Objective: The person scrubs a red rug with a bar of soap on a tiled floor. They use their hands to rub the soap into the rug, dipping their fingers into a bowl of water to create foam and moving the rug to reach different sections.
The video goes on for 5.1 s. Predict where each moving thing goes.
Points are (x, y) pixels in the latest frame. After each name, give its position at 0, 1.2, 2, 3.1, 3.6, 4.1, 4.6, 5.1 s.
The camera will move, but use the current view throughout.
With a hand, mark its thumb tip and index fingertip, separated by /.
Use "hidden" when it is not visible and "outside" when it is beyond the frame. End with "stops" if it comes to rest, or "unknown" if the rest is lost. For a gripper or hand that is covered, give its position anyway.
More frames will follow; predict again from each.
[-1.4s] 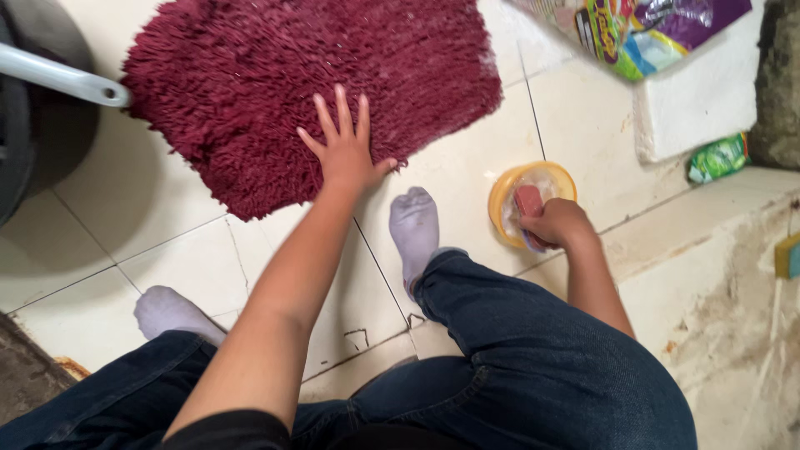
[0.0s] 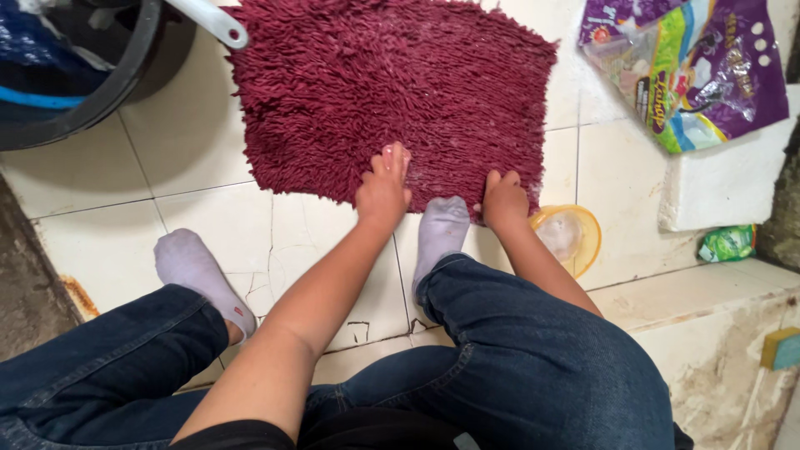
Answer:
dark red shaggy rug: (394, 103) (407, 112) (397, 107) (391, 117) (394, 120) (389, 119) (376, 114) (379, 119)
pink soap-shaped scrub brush: (392, 162) (309, 151) (251, 148) (399, 115) (255, 123) (305, 119) (350, 134) (439, 75)
left hand: (406, 194)/(396, 143) (319, 156)/(303, 134) (269, 151)/(251, 136) (415, 127)/(401, 104) (275, 127)/(247, 105) (315, 116)/(301, 114) (370, 138)/(333, 120) (382, 154)/(373, 118)
right hand: (475, 205)/(499, 179) (488, 208)/(509, 183) (428, 195)/(430, 124) (422, 179)/(426, 106) (419, 177)/(424, 105) (418, 178)/(425, 106) (363, 186)/(372, 122) (446, 107)/(461, 73)

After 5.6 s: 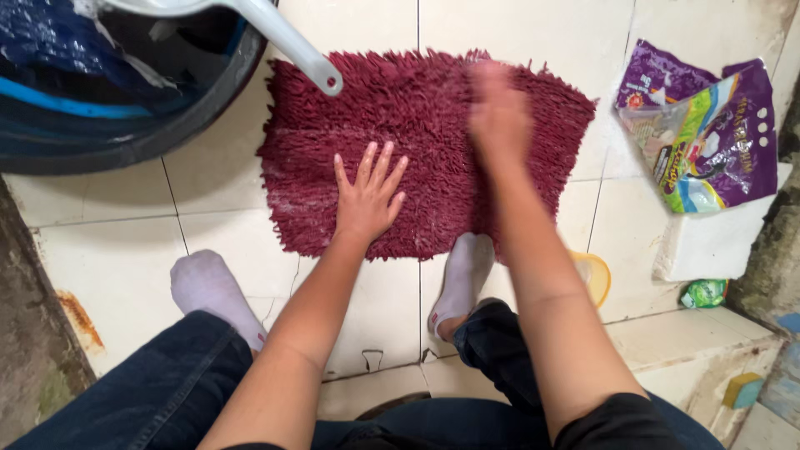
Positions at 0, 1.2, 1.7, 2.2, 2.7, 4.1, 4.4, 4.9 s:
dark red shaggy rug: (422, 153) (428, 146) (432, 154) (430, 152) (451, 154) (452, 151) (456, 152) (461, 161)
pink soap-shaped scrub brush: (491, 85) (333, 70) (446, 93) (279, 76) (432, 77) (345, 90) (464, 120) (320, 109)
left hand: (403, 193)/(406, 157) (344, 84)/(332, 55) (443, 108)/(444, 63) (306, 90)/(270, 45) (429, 99)/(432, 62) (365, 101)/(347, 75) (474, 133)/(466, 96) (343, 109)/(294, 83)
right hand: (486, 106)/(494, 71) (455, 115)/(455, 79) (451, 115)/(458, 86) (456, 123)/(458, 87) (485, 130)/(494, 98) (489, 127)/(496, 96) stops

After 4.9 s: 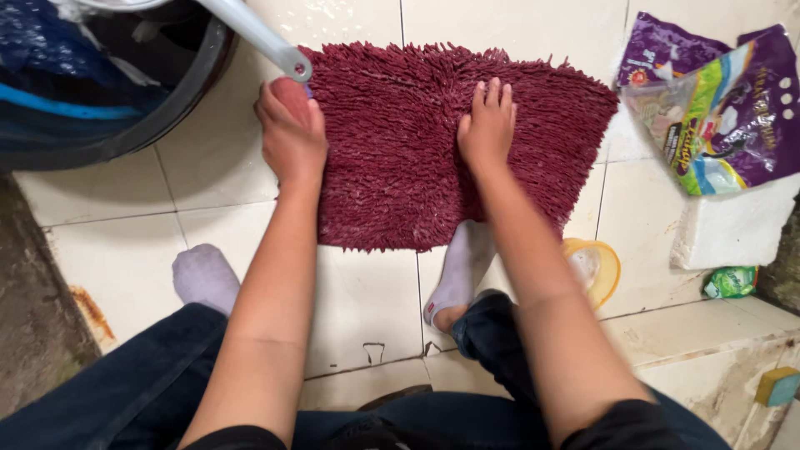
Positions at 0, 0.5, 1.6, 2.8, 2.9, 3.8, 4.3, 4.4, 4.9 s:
dark red shaggy rug: (444, 145) (433, 165) (439, 152) (420, 145) (420, 138) (416, 145) stops
pink soap-shaped scrub brush: (291, 101) (521, 162) (584, 266) (271, 62) (258, 101) (337, 15) (353, 58) (367, 8) (360, 61)
left hand: (315, 100)/(262, 77) (527, 163)/(515, 155) (445, 217)/(447, 181) (342, 233)/(336, 199) (340, 232)/(333, 198) (342, 236)/(337, 202) stops
right hand: (470, 109)/(481, 75) (522, 199)/(547, 137) (577, 274)/(586, 267) (276, 76)/(251, 52) (275, 114)/(256, 104) (326, 12)/outside (357, 77)/(344, 66) (364, 32)/(343, 2) (349, 60)/(370, 55)

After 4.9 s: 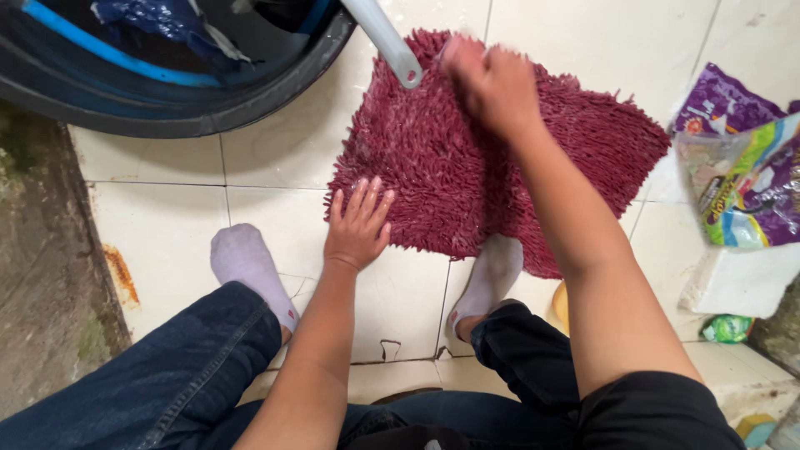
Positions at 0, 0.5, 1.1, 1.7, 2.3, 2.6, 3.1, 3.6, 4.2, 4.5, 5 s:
pink soap-shaped scrub brush: (464, 60) (434, 147) (425, 189) (419, 182) (361, 161) (430, 24) (501, 15) (454, 161) (457, 180) (412, 173) (447, 195)
left hand: (387, 224)/(390, 192) (387, 223)/(391, 191) (386, 224)/(390, 191) (387, 224)/(391, 191) (385, 221)/(387, 189) (386, 222)/(390, 189) (386, 221)/(391, 189) (398, 200)/(394, 182) (460, 214)/(451, 160) (420, 183)/(414, 162) (453, 208)/(448, 172)
right hand: (458, 57)/(472, 55) (434, 144)/(447, 152) (438, 189)/(425, 182) (419, 183)/(439, 195) (363, 174)/(384, 171) (431, 24)/(432, 36) (484, 35)/(508, 39) (435, 178)/(477, 148) (458, 211)/(492, 163) (451, 200)/(494, 164) (452, 200)/(495, 163)

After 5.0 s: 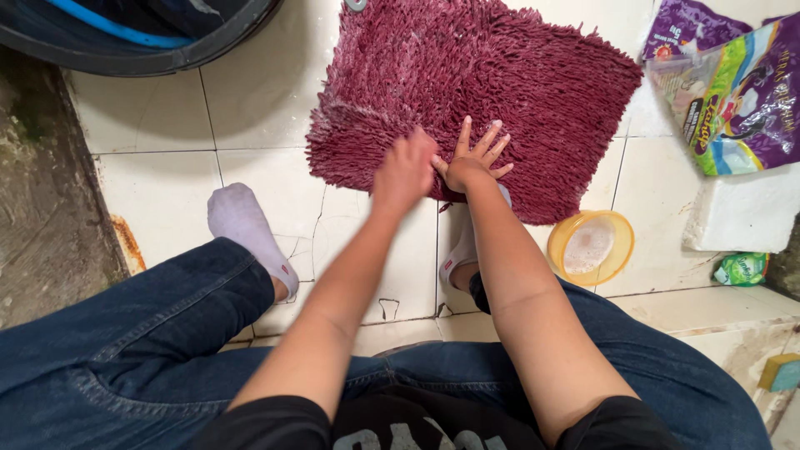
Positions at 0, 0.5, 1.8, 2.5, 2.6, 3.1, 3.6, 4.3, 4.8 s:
dark red shaggy rug: (470, 103) (477, 100) (474, 82) (480, 76) (479, 75) (481, 77) (477, 75) (478, 75) (463, 103)
pink soap-shaped scrub brush: (419, 149) (327, 124) (427, 125) (329, 72) (307, 67) (427, 101) (414, 85) (317, 67) (305, 145)
left hand: (427, 162)/(416, 125) (343, 139)/(319, 99) (437, 143)/(426, 102) (343, 87)/(330, 57) (319, 85)/(300, 45) (433, 119)/(432, 98) (418, 103)/(424, 86) (329, 86)/(308, 41) (320, 155)/(294, 121)
right hand: (430, 159)/(470, 118) (428, 147)/(472, 106) (450, 171)/(504, 108) (432, 164)/(492, 93) (433, 165)/(493, 93) (434, 164)/(495, 93) (432, 165)/(493, 94) (433, 165)/(493, 94) (428, 214)/(467, 135)

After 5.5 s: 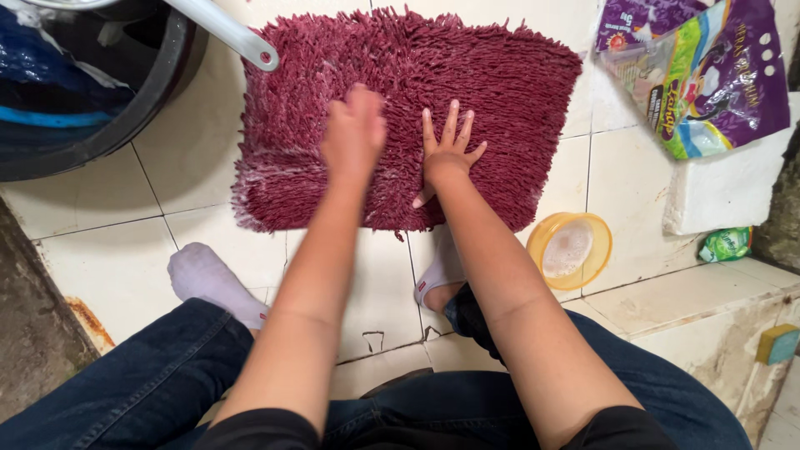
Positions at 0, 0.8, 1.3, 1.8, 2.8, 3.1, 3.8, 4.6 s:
pink soap-shaped scrub brush: (365, 106) (325, 107) (409, 88) (286, 61) (253, 30) (280, 95) (437, 105) (265, 174)
left hand: (379, 121)/(365, 98) (347, 119)/(319, 105) (423, 105)/(403, 64) (305, 62)/(265, 25) (277, 40)/(235, 2) (308, 106)/(262, 88) (337, 179)/(303, 147) (326, 208)/(311, 185)
right hand: (415, 209)/(429, 108) (416, 211)/(430, 110) (418, 210)/(430, 106) (415, 211)/(425, 111) (419, 131)/(435, 26) (392, 126)/(411, 38) (430, 129)/(448, 102) (272, 187)/(243, 176)

